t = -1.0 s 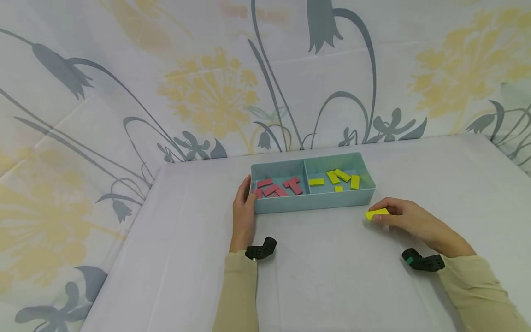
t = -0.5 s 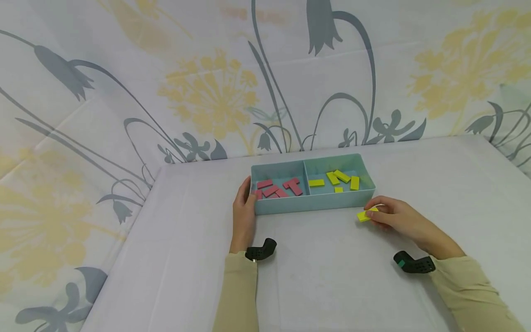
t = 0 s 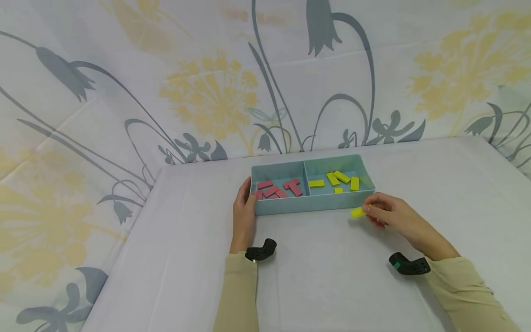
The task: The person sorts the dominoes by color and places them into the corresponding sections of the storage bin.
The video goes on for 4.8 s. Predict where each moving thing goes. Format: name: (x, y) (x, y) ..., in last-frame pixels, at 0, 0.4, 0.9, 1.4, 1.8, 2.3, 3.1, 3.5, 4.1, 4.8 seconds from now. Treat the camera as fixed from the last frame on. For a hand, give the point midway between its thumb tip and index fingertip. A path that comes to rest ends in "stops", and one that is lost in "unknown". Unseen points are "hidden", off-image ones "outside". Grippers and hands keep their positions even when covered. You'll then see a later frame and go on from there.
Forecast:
yellow domino: (358, 212) (361, 202) (361, 193) (359, 178) (351, 173) (350, 167) (332, 180) (331, 188) (328, 190) (319, 192)
right hand: (365, 208) (368, 200) (369, 195) (367, 179) (360, 172) (359, 166) (338, 179) (335, 185) (333, 189) (331, 188)

